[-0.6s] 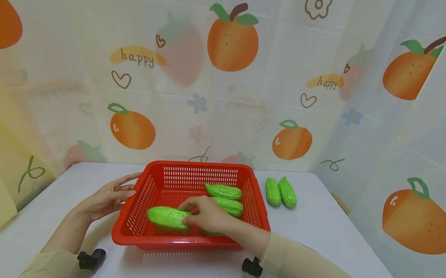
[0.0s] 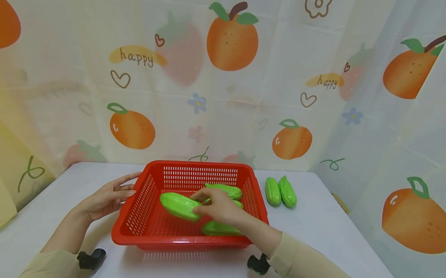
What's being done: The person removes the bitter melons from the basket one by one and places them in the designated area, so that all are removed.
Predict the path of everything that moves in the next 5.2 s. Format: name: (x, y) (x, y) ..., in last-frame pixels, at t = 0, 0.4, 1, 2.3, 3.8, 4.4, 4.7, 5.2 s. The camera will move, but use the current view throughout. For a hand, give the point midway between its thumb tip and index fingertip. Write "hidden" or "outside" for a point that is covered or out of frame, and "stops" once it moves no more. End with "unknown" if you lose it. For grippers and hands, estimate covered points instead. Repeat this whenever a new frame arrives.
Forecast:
green bitter melon: (181, 206) (190, 196) (203, 188) (230, 171) (277, 167) (294, 172) (300, 177) (303, 186)
right hand: (187, 205) (196, 195) (209, 187) (235, 174) (279, 171) (296, 176) (302, 181) (304, 189)

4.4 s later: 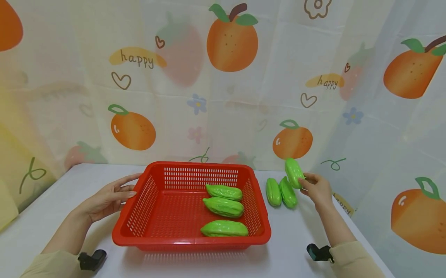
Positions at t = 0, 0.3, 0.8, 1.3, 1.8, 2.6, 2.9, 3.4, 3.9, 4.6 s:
green bitter melon: (294, 173) (300, 178) (303, 186) (302, 191) stops
right hand: (296, 176) (302, 181) (305, 190) (305, 194) (305, 195) (306, 194) (307, 191) (307, 181) (295, 164) (266, 148)

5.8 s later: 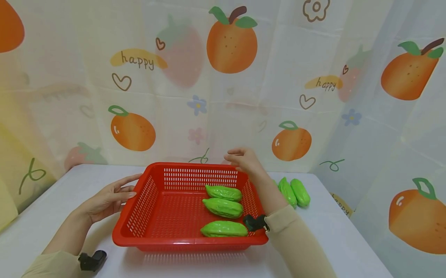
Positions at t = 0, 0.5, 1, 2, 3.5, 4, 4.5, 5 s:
green bitter melon: (224, 193) (224, 193) (224, 193) (223, 193) (222, 191) (221, 185) (221, 179) (222, 175)
right hand: (222, 155) (218, 164) (218, 175) (217, 189) (217, 188) (217, 182) (217, 177) (218, 171)

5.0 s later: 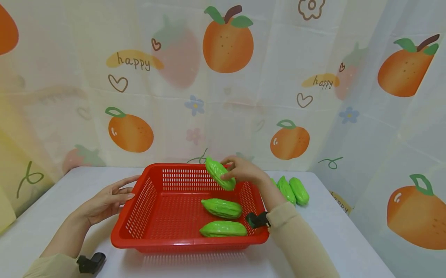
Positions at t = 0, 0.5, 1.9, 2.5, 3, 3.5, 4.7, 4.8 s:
green bitter melon: (220, 175) (224, 166) (255, 164) (269, 181) (278, 190) (282, 202) (280, 225) (280, 225)
right hand: (216, 171) (221, 162) (251, 157) (265, 170) (274, 183) (278, 196) (276, 218) (276, 218)

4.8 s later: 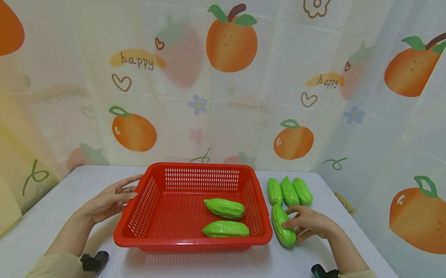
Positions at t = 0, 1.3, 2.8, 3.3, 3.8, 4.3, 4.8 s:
right hand: (279, 219) (284, 212) (266, 184) (253, 166) (233, 156) (216, 163) (210, 174)

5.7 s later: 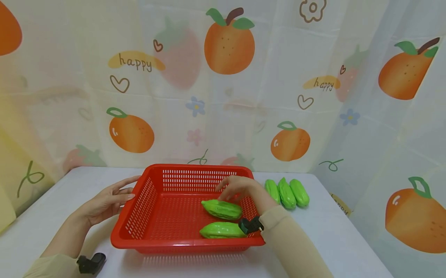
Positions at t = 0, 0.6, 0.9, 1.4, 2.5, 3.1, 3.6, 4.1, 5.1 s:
green bitter melon: (222, 209) (222, 209) (222, 210) (222, 209) (217, 197) (215, 191) (218, 187) (223, 181) (247, 183)
right hand: (213, 195) (214, 202) (214, 204) (214, 205) (209, 193) (208, 187) (211, 181) (215, 175) (240, 176)

